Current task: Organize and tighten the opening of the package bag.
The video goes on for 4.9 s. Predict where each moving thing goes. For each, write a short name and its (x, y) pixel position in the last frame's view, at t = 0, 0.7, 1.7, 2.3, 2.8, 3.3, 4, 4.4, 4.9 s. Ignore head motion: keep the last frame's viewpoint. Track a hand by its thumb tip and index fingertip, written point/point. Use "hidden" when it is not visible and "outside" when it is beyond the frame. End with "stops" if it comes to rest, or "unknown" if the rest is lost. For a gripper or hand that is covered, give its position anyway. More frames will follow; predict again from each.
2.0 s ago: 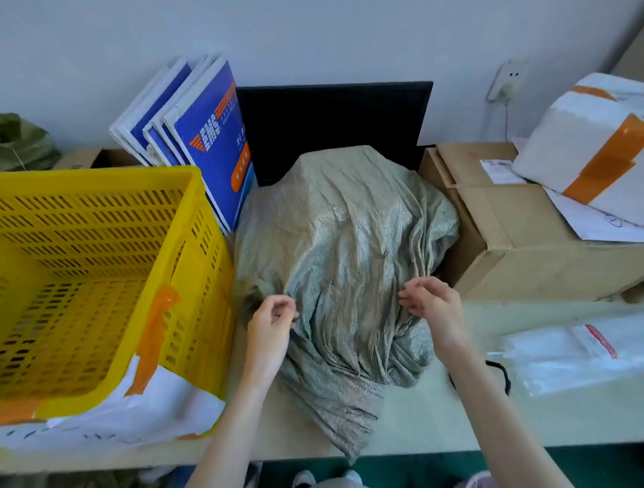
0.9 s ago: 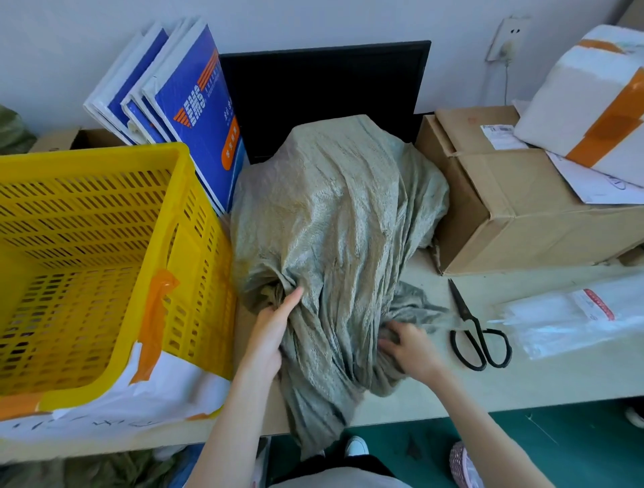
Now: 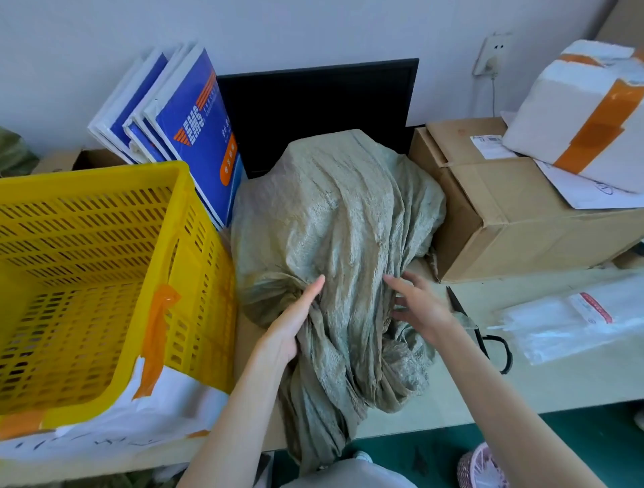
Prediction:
left hand: (331, 272)/(321, 293) (342, 305)/(345, 309) (364, 283)/(358, 298) (362, 291)/(366, 295) (372, 292)/(370, 290) (350, 304)/(340, 311) (298, 263)/(336, 290) (322, 237)/(334, 269) (349, 248)/(341, 273)
right hand: (382, 276)/(398, 273) (382, 292)/(393, 297) (384, 308)/(390, 307) (370, 317)/(367, 317) (383, 271)/(386, 284) (342, 261)/(338, 256) (347, 267)/(349, 259) (346, 278)/(355, 268) (350, 294)/(346, 269)

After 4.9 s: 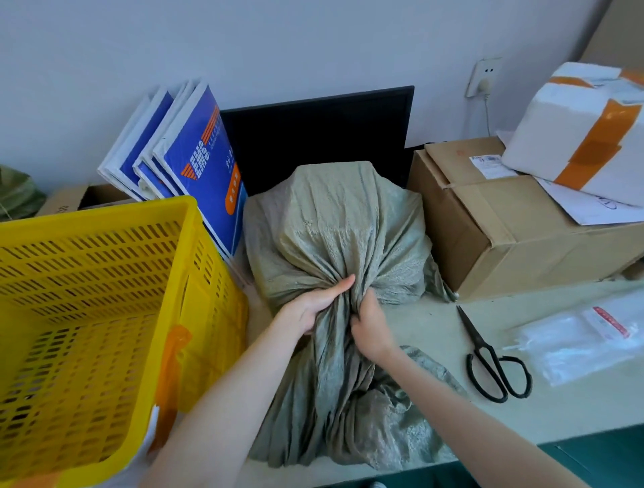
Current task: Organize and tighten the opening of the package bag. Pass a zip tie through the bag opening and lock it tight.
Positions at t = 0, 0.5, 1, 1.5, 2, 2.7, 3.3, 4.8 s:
white zip tie: hidden hidden hidden hidden hidden (542, 336) (517, 315) (397, 305)
left hand: (359, 274)/(351, 299) (371, 281)/(367, 289) (368, 302)/(362, 310) (369, 286)/(372, 297) (366, 292)/(369, 303) (366, 295)/(370, 305) (364, 294)/(369, 305) (377, 296)/(370, 309)
right hand: (361, 321)/(356, 295) (346, 353)/(344, 308) (348, 357)/(345, 319) (380, 356)/(388, 346) (405, 330)/(408, 322) (526, 349)/(509, 342) (494, 294)/(489, 294) (416, 309)/(417, 312)

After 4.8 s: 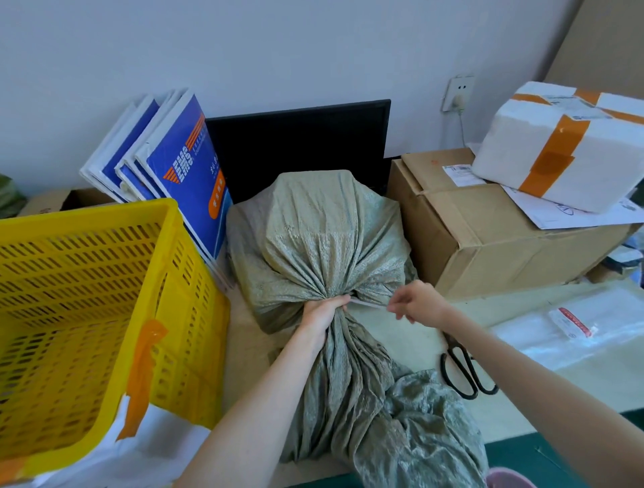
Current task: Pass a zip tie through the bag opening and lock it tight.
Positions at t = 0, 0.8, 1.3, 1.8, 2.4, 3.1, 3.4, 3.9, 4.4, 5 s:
white zip tie: (372, 305) (368, 305) (364, 301) (386, 285) (360, 295) (326, 301) (312, 279) (315, 241) (316, 237) (300, 238)
left hand: (353, 296)/(346, 308) (348, 298)/(349, 311) (353, 292)/(334, 306) (347, 293)/(324, 307) (309, 292)/(322, 316) (262, 312)/(260, 307) (257, 273)/(259, 270) (313, 252)/(316, 252) (317, 244)/(319, 247) (299, 243)/(304, 243)
right hand: (390, 308)/(391, 311) (384, 310)/(378, 317) (360, 307)/(355, 313) (349, 302)/(346, 301) (352, 301)/(343, 304) (355, 284)/(349, 283) (375, 268)/(377, 271) (384, 239)/(385, 234) (349, 232)/(351, 237) (322, 236)/(329, 243)

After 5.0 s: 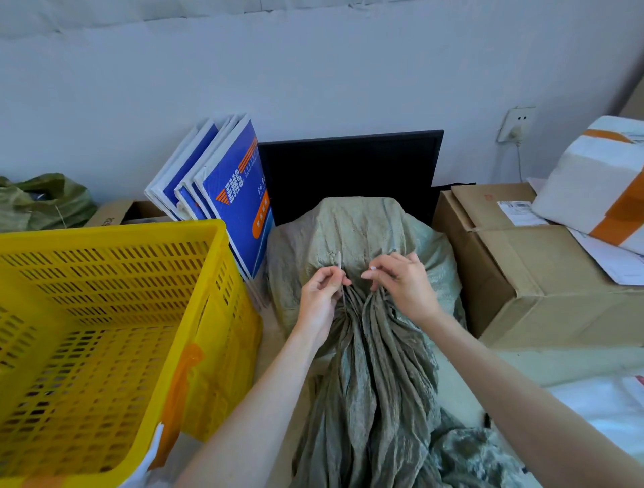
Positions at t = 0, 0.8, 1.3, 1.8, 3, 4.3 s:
white zip tie: (341, 270) (368, 274) (370, 273) (369, 275) (380, 277) (398, 282)
left hand: (339, 274)/(345, 275) (357, 274)/(361, 284) (360, 273)/(364, 285) (364, 275)/(368, 278) (363, 284)/(367, 287) (364, 295)/(364, 299)
right hand: (364, 270)/(371, 278) (385, 270)/(392, 272) (383, 273)/(397, 276) (371, 275)/(383, 276) (408, 264)/(403, 280) (433, 254)/(441, 284)

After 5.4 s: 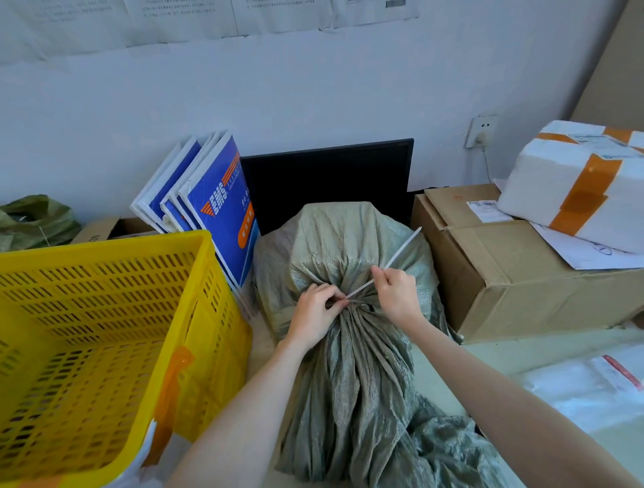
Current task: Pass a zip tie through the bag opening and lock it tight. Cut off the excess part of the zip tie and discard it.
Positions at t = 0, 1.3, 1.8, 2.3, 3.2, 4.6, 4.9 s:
white zip tie: (378, 275) (372, 257) (378, 260) (381, 260) (306, 265) (285, 293) (294, 286)
black scissors: (479, 414) (479, 414) (487, 397) (487, 399) (413, 325) (371, 301) (375, 305)
left hand: (348, 301)/(346, 302) (345, 308)/(345, 308) (345, 310)/(345, 311) (346, 310)/(344, 311) (320, 276)/(322, 277) (294, 293)/(302, 293) (303, 287)/(309, 285)
right hand: (377, 266)/(386, 293) (424, 316)/(424, 322) (500, 409)/(513, 400) (498, 415)/(505, 416) (408, 351)/(436, 329) (371, 317)/(378, 282) (376, 322)/(383, 287)

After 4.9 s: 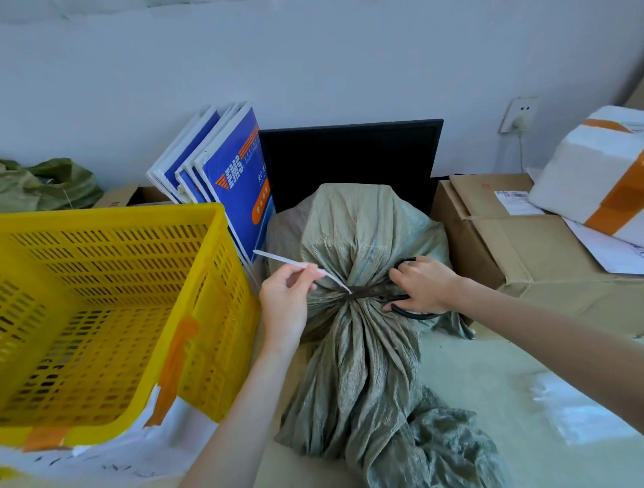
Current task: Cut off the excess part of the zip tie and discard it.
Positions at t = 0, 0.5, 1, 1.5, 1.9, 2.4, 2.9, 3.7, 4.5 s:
white zip tie: (304, 266) (312, 259) (299, 255) (321, 292) (379, 322) (419, 355) outside outside outside
black scissors: (385, 292) (388, 295) (392, 295) (464, 347) (491, 394) (498, 403) stops
left hand: (313, 268)/(319, 267) (324, 264)/(331, 262) (290, 254)/(300, 253) (313, 292)/(320, 292) (376, 320)/(385, 327) (426, 358)/(434, 365) (526, 439)/(528, 448) outside outside
right hand: (386, 309)/(395, 275) (381, 307)/(400, 283) (385, 303)/(417, 296) (455, 356)/(481, 364) (496, 407)/(513, 410) (478, 397)/(467, 403) outside outside outside

